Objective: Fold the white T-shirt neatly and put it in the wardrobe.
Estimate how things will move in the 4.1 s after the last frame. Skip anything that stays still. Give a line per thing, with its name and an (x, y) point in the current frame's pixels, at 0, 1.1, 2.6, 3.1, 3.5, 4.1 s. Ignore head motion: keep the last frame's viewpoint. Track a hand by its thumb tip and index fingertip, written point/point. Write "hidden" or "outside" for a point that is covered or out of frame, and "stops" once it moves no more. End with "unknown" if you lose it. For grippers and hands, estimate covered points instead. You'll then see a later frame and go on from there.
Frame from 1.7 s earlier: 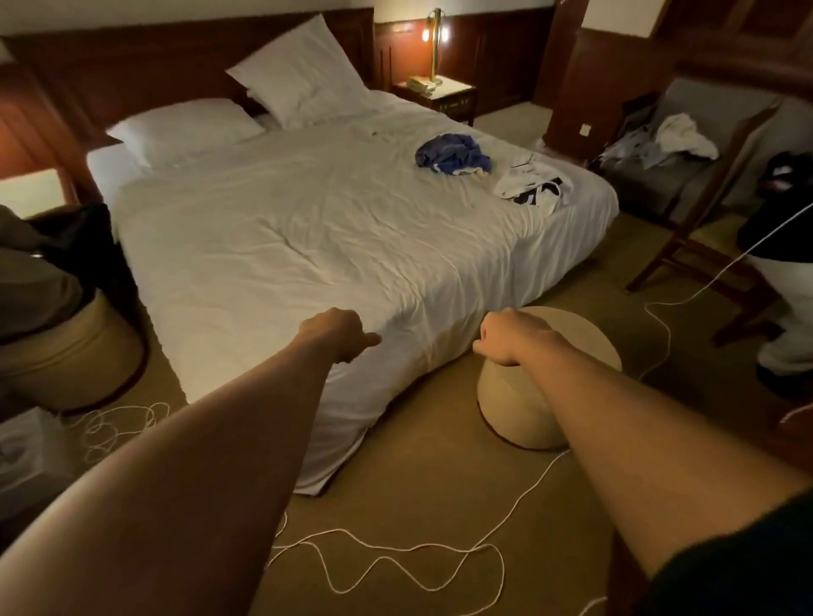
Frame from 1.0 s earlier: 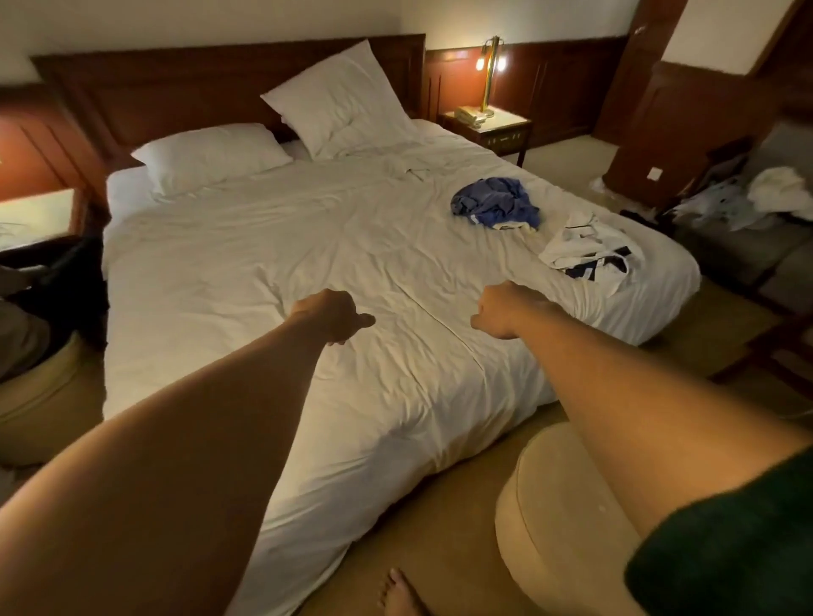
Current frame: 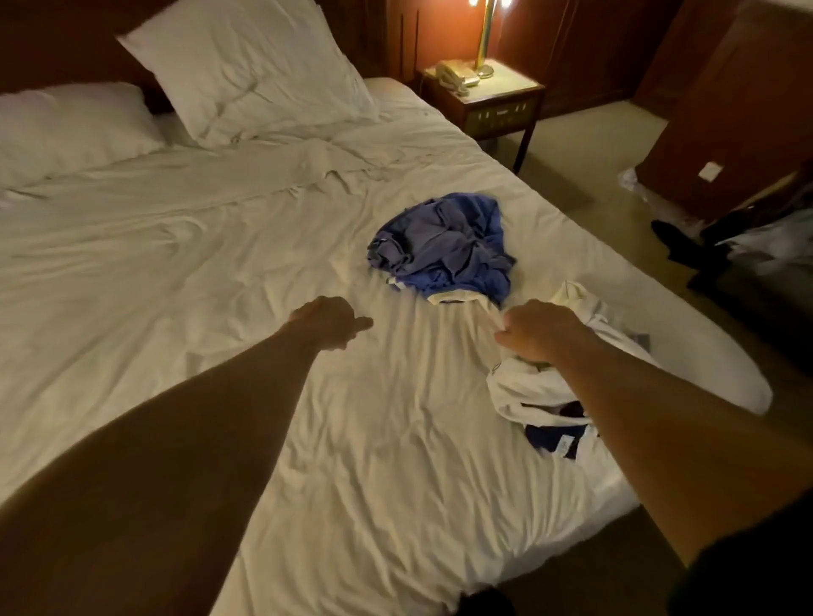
white polo T-shirt with navy stripes: (559, 391) (443, 322) outside (265, 513) (290, 477) (300, 505)
left hand: (371, 320)/(352, 344) (404, 239)/(404, 266) (34, 476)/(42, 498) (284, 526)/(273, 494) (209, 345)/(204, 343) (344, 496)/(338, 487)
right hand: (496, 329)/(511, 324) (445, 220)/(475, 244) (224, 487)/(236, 458) (369, 479)/(373, 424) (369, 416)/(377, 385) (386, 439)/(382, 432)

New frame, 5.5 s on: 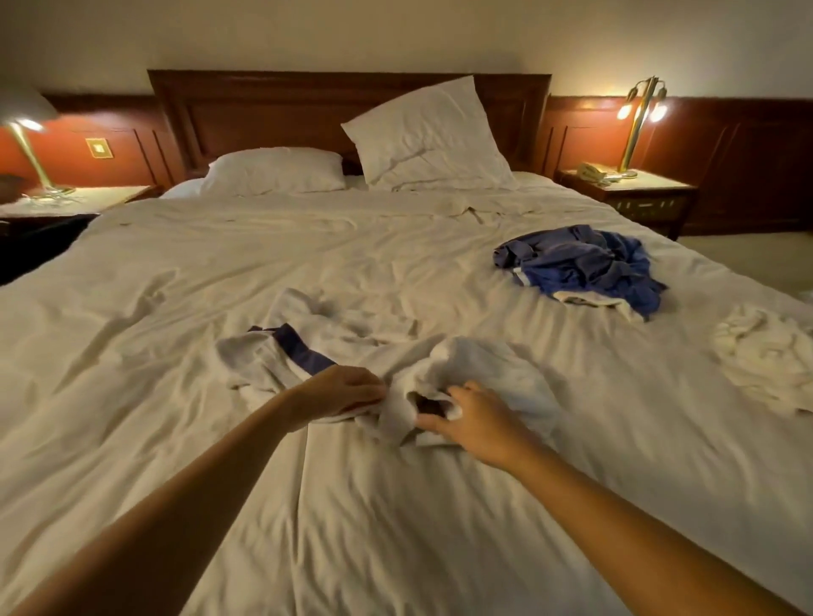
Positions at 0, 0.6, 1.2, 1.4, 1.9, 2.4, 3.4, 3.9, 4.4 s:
white polo T-shirt with navy stripes: (387, 368) (424, 344) (395, 212) (349, 228) (367, 172) (291, 147) (344, 22) (344, 238) (326, 354)
left hand: (385, 396)/(383, 399) (387, 327)/(381, 343) outside (289, 0)/outside outside outside outside (250, 216)/(222, 251) (212, 412)/(185, 404)
right hand: (411, 418)/(445, 417) (482, 287)/(522, 310) outside outside outside outside outside (433, 235)/(453, 246) (445, 419)/(447, 391)

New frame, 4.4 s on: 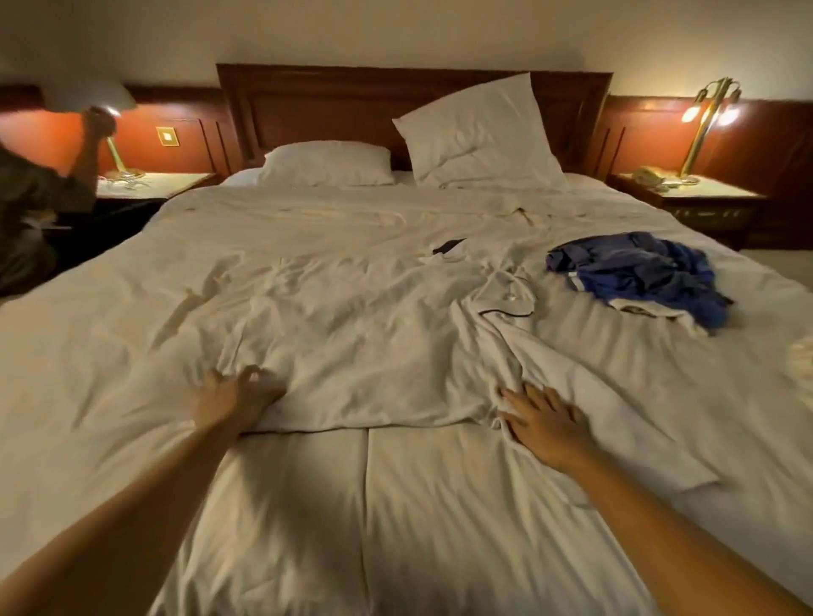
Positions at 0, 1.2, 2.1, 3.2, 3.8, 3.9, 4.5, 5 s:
white polo T-shirt with navy stripes: (387, 343) (404, 353) (402, 349) (429, 353) (426, 352) (428, 350) (420, 351) (405, 350)
left hand: (282, 388)/(255, 378) (355, 398)/(340, 371) (381, 350)/(368, 329) (364, 371)/(358, 350) (359, 387)/(354, 368) (359, 388)/(355, 370) (355, 403)/(356, 379) (255, 396)/(234, 378)
right hand: (500, 416)/(502, 389) (580, 466)/(572, 445) (490, 324)/(502, 307) (601, 352)/(624, 350) (636, 444)/(649, 423) (614, 444)/(621, 420) (525, 440)/(540, 452) (464, 421)/(465, 418)

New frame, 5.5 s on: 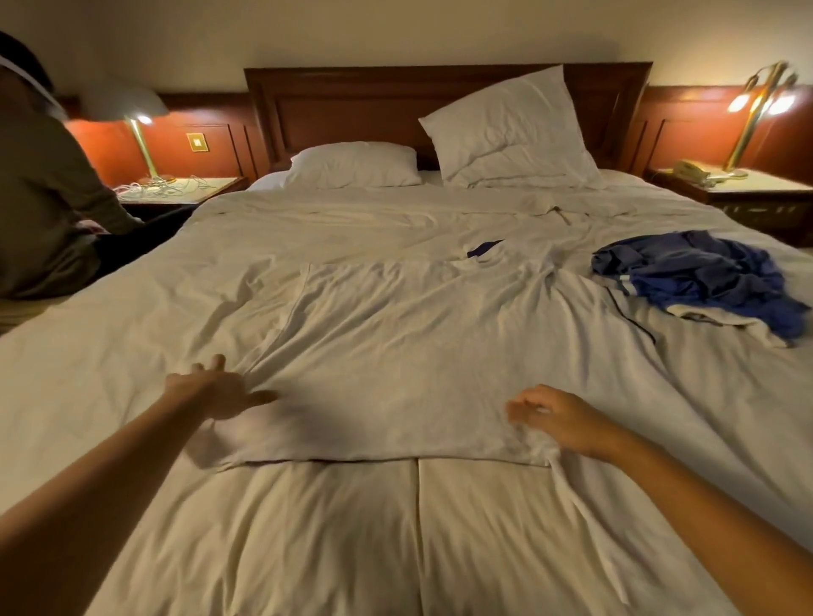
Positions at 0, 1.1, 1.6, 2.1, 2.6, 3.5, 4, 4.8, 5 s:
white polo T-shirt with navy stripes: (432, 362) (415, 346) (450, 340) (461, 331) (449, 327) (415, 330) (392, 334) (425, 355) (431, 351)
left hand: (282, 389)/(242, 375) (323, 291)/(303, 291) (407, 284)/(392, 271) (407, 280)/(392, 264) (407, 280)/(393, 264) (397, 278)/(389, 268) (334, 278)/(325, 265) (329, 326)/(312, 316) (390, 373)/(385, 351)
right hand: (502, 408)/(511, 422) (456, 314)/(467, 299) (538, 268)/(549, 262) (527, 229)/(529, 226) (478, 225)/(493, 218) (431, 285)/(434, 275) (425, 293)/(433, 276) (475, 356)/(479, 340) (479, 386)/(488, 363)

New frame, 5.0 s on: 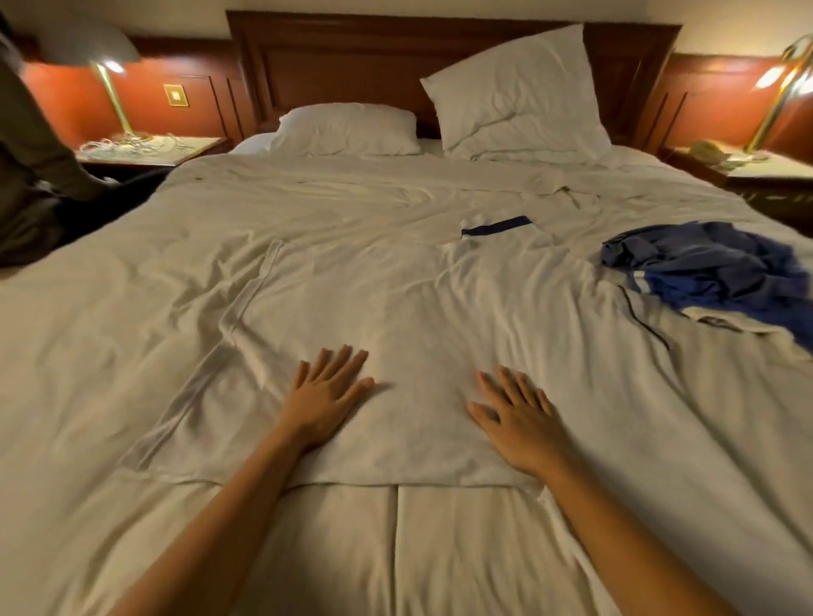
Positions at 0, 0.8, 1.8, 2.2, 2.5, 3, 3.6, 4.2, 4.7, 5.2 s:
white polo T-shirt with navy stripes: (419, 356) (439, 387) (422, 326) (418, 324) (422, 323) (429, 325) (432, 363) (427, 372) (419, 362) (421, 363)
left hand: (370, 384)/(368, 352) (306, 502)/(309, 480) (300, 340)/(297, 337) (283, 320)/(276, 324) (284, 328)/(264, 312) (261, 350)/(246, 326) unknown
right hand: (471, 402)/(483, 369) (562, 543)/(579, 541) (454, 353)/(457, 341) (456, 324)/(476, 335) (516, 338)/(528, 320) (615, 367)/(632, 359) (694, 430)/(705, 398) (474, 405)/(506, 419) (482, 379)/(492, 368) (583, 372)/(609, 379)

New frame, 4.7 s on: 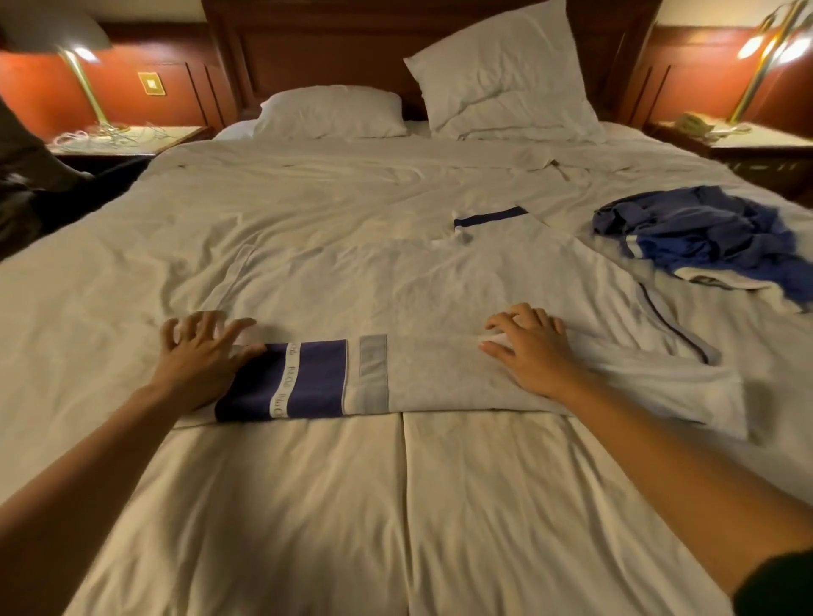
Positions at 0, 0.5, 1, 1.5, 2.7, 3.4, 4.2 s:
white polo T-shirt with navy stripes: (419, 330) (421, 330) (430, 327) (450, 327) (459, 330) (460, 333) (451, 330)
left hand: (255, 346)/(248, 329) (405, 342)/(395, 322) (404, 344)/(395, 323) (405, 343)/(393, 325) (410, 333)/(396, 326) (543, 272)/(534, 285) (560, 344)/(539, 323)
right hand: (483, 342)/(492, 333) (582, 329)/(608, 336) (635, 344)/(663, 323) (684, 357)/(709, 368) (719, 344)/(731, 349) (593, 272)/(607, 282) (649, 353)/(662, 337)

